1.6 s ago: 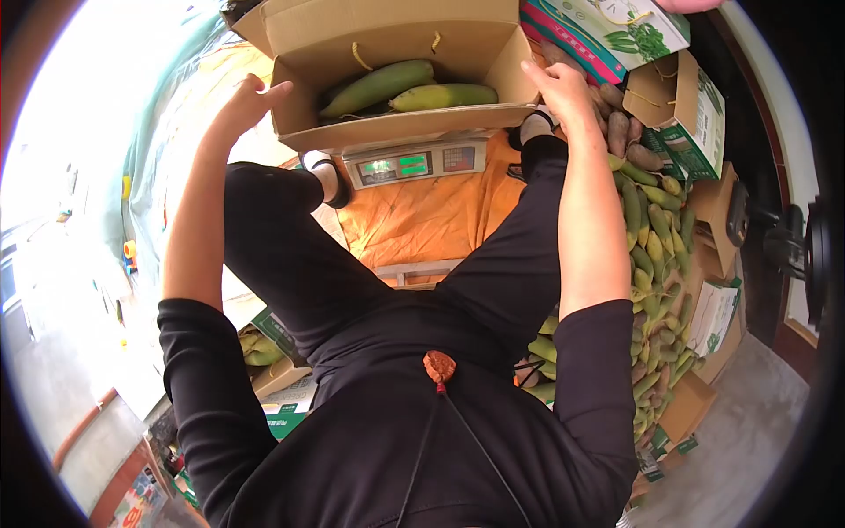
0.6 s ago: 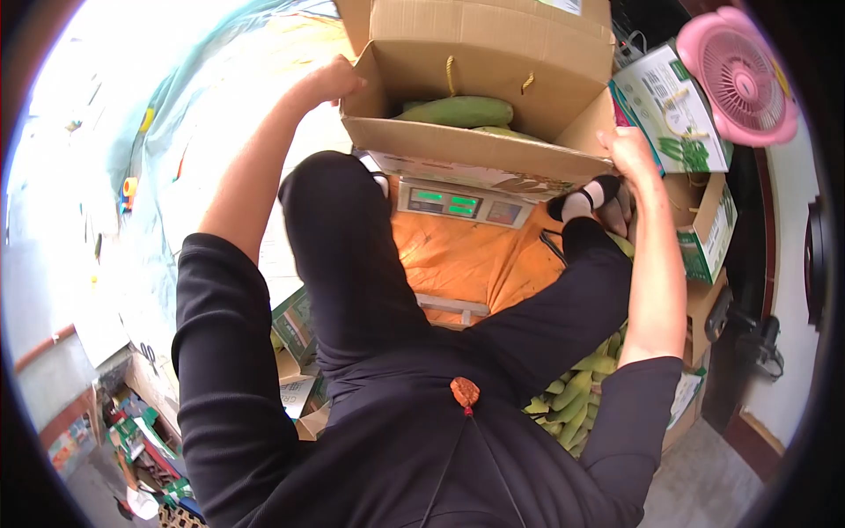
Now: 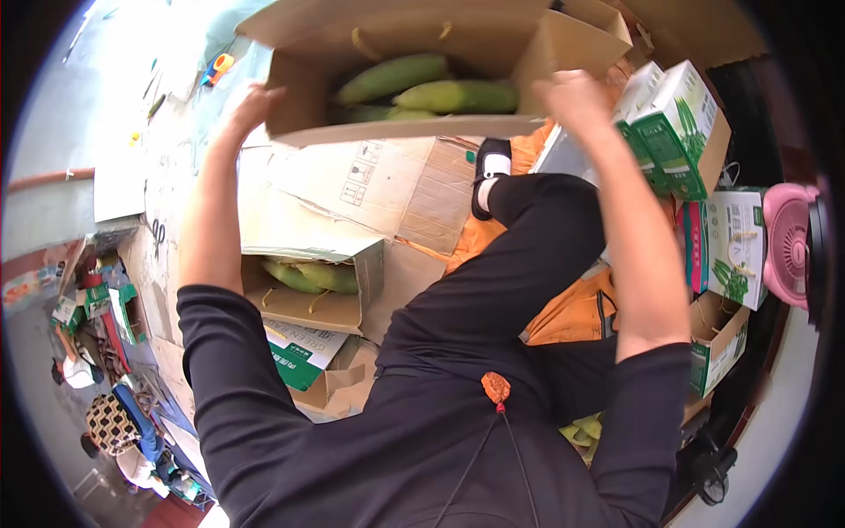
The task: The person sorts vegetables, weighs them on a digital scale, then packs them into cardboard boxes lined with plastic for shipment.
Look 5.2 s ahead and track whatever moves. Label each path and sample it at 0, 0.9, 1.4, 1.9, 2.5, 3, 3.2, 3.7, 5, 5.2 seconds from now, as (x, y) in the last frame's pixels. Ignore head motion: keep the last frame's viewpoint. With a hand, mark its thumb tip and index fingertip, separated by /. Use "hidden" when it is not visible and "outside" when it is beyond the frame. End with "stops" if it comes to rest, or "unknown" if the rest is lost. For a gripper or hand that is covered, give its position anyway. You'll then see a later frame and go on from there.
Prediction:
open cardboard radish gift box: (416, 73) (280, 208) (241, 178) stops
open cardboard gift box with yellow handles: (716, 343) (716, 343) (716, 343) (716, 343) (716, 343) (720, 342) (711, 346) (681, 371) (665, 188) (685, 118)
left hand: (270, 100)/(280, 89) (212, 216)/(213, 216) (201, 151)/(200, 145) (585, 91)/(601, 76) (644, 252)/(655, 246) (642, 251)/(648, 245) (643, 251)/(649, 245) (649, 256)/(655, 253) (734, 215)/(727, 201) (735, 223)/(729, 204)
right hand: (543, 85)/(547, 91) (394, 173)/(398, 164) (668, 197)/(663, 184) (696, 310)/(697, 309) (695, 341)/(690, 345) (713, 344)/(721, 360) (703, 374)/(711, 379) (682, 436)/(687, 435) (704, 334)/(725, 315) (688, 335)/(699, 319)

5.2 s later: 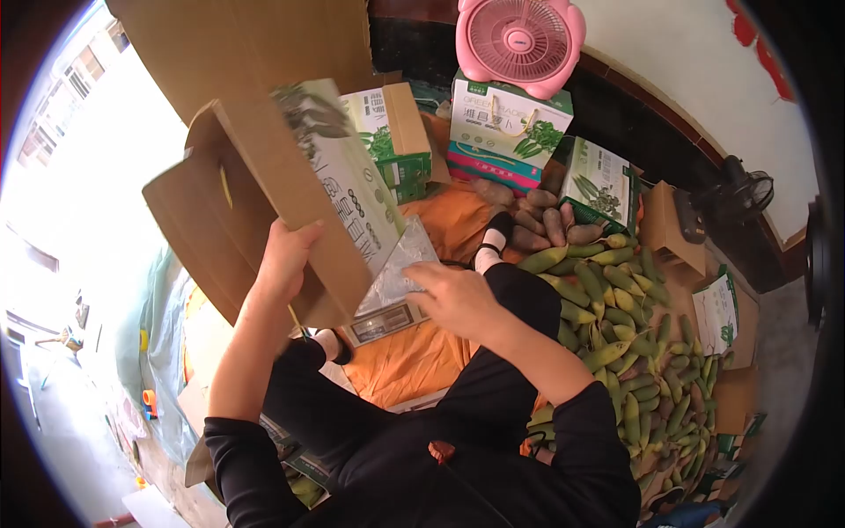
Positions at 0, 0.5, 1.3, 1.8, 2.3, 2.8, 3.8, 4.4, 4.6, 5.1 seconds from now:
open cardboard gift box with yellow handles: (277, 205) (352, 236) (360, 239) (371, 240) (369, 243) (372, 251) (368, 252) (363, 252) (363, 252) (365, 238)
green radish with long root: (600, 358) (600, 358) (600, 358) (600, 358) (600, 358) (590, 363) (586, 356) (535, 202) (427, 199) (338, 278)
left hand: (317, 217)/(319, 206) (349, 288)/(353, 275) (329, 252)/(316, 232) (356, 282)/(351, 257) (356, 289)/(354, 280) (354, 289)/(353, 283) (362, 292)/(360, 289) stops
right hand: (412, 296)/(410, 273) (561, 250)/(559, 240) (522, 320)/(521, 323) (516, 339)/(515, 336) (540, 343)/(538, 343) (613, 338)/(624, 340) (609, 318)/(606, 319) (597, 190)/(580, 199) (475, 161)/(454, 166) (345, 239)/(345, 243)

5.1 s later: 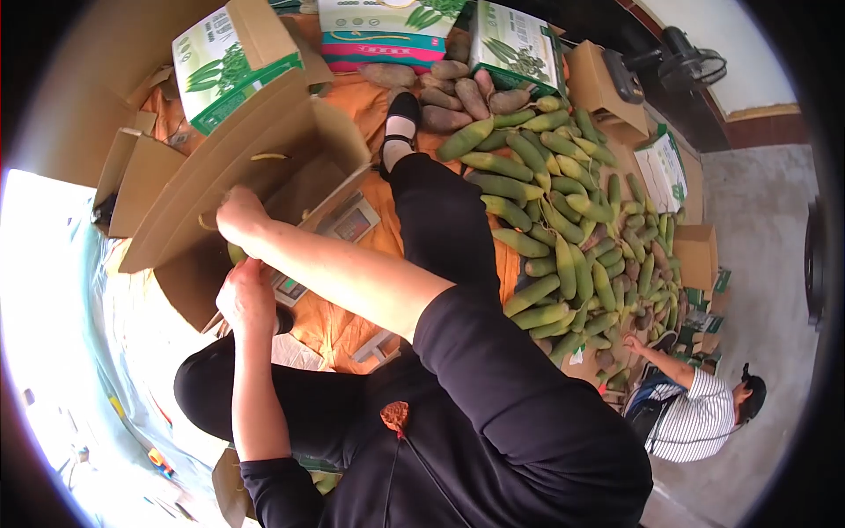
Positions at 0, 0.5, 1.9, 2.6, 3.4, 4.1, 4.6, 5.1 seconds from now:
open cardboard gift box with yellow handles: (244, 191) (258, 196) (255, 185) (238, 204) (225, 206) (249, 176) (262, 195) (265, 200)
green radish with long root: (238, 248) (275, 212) stops
green radish: (565, 268) (565, 268) (565, 268) (556, 217) (250, 222) (228, 216) hidden hidden
right hand: (219, 208)/(222, 212) (423, 136)/(415, 126) (540, 254)/(543, 250) (592, 200)/(581, 200) (223, 181)/(240, 196) (249, 239)/(248, 227) (500, 160)/(498, 155) (492, 240)/(493, 233)

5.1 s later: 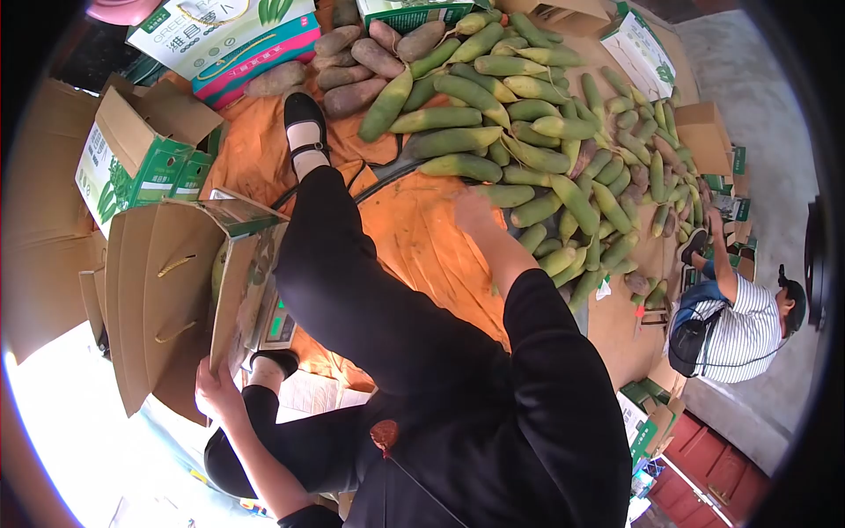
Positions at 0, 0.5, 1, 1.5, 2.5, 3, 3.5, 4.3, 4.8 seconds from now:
open cardboard gift box with yellow handles: (191, 304) (187, 303) (176, 306) (172, 324) (173, 308) (182, 306) (184, 299) (173, 306) (173, 312)
tapered green radish: (506, 195) (506, 199) (504, 190) (259, 193) (201, 306) stops
plump green radish: (462, 166) (462, 166) (462, 166) (462, 166) (462, 166) (462, 166) (468, 168) (453, 192) (272, 142)
right hand: (459, 207)/(458, 198) (457, 219)/(459, 217) (514, 160)/(511, 165) (378, 86)/(334, 142) (241, 149)/(236, 137) (466, 173)/(467, 171) (438, 182)/(430, 171) (454, 199)/(444, 184) (286, 130)/(303, 48)

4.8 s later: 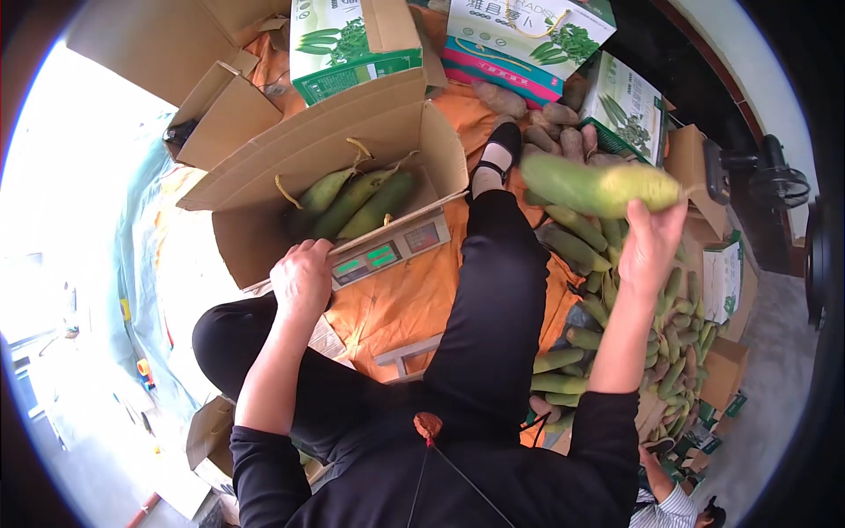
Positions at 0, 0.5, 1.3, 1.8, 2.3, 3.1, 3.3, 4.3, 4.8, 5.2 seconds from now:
open cardboard gift box with yellow handles: (337, 178) (334, 170) (343, 172) (345, 174) (341, 173) (314, 188) (312, 179) (344, 187) (349, 176) (345, 175)
plump green radish: (601, 185) (328, 191) (330, 219) (332, 232) stops
large dark green radish: (574, 249) (574, 249) (574, 249) (568, 251) (575, 241) (417, 131) (330, 180) hidden hidden (381, 214)
right hand: (635, 200)/(656, 172) (314, 181)/(361, 150) (600, 242)/(598, 248) (599, 254)/(592, 265) (595, 241)/(602, 249) (403, 171)/(412, 93) (344, 211)/(328, 169) (550, 305)/(554, 292) (530, 366)/(528, 362) (529, 366)/(528, 362)

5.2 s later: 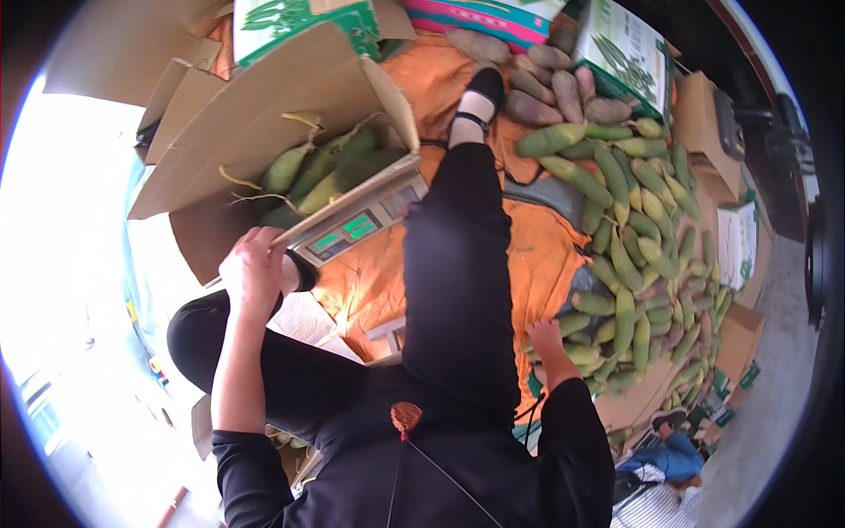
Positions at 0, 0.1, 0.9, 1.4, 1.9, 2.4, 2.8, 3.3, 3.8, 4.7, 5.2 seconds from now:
long green radish: (548, 346) (558, 326) (574, 153) (256, 140) (314, 156) (305, 151) (316, 155) (286, 165) (343, 152) stops
slender green radish: (576, 180) (576, 180) (576, 180) (576, 180) (576, 180) (576, 180) (576, 180) (576, 180) (576, 180) (567, 173) (541, 201)
left hand: (282, 244)/(280, 237) (282, 243)/(278, 238) (278, 248)/(274, 241) (279, 246)/(273, 244) (281, 248)/(277, 246) (278, 249)/(277, 243) (279, 249)/(277, 245) (279, 246)/(274, 237) (277, 251)/(273, 225) (228, 242)/(228, 225) (234, 227)/(237, 218)
right hand: (531, 335)/(530, 331) (537, 330)/(536, 325) (607, 179)/(646, 133) (254, 177)/(228, 130) (452, 118)/(450, 93) (324, 166)/(327, 138) (343, 170)/(329, 144) (274, 181)/(263, 143) (583, 166)/(584, 161) (584, 205)/(596, 176) (551, 193)/(563, 187)

